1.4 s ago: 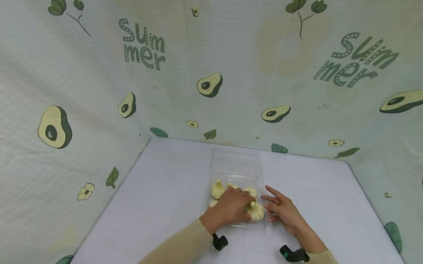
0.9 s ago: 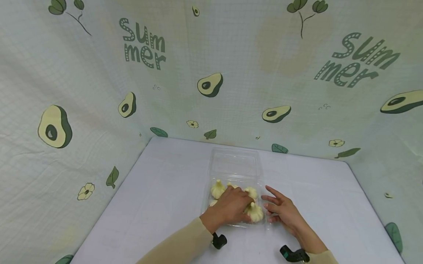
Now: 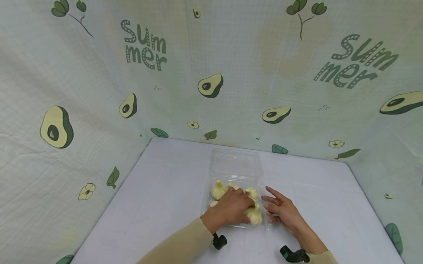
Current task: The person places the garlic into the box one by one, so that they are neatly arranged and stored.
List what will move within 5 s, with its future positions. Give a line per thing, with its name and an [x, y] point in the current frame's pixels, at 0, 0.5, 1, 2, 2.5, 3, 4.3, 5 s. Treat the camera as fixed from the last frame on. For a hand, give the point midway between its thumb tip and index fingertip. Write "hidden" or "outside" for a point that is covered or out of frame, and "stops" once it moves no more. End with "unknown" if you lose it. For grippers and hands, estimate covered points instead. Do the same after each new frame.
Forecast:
left hand: [255, 219] [256, 216] [258, 214] [245, 196] [220, 178] [206, 172] [213, 168] [214, 165]

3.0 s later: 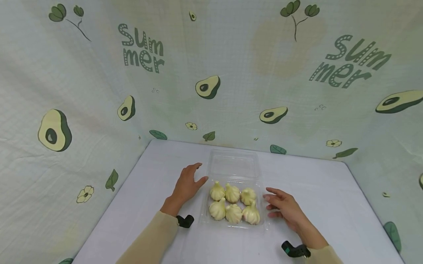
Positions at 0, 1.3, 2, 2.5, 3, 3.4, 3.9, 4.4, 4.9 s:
clear plastic clamshell box: [234, 189] [234, 187] [234, 186] [234, 183] [235, 188] [234, 188] [234, 185] [235, 199] [234, 200]
left hand: [205, 173] [211, 169] [213, 166] [211, 162] [208, 165] [208, 166] [211, 171] [207, 178] [206, 180]

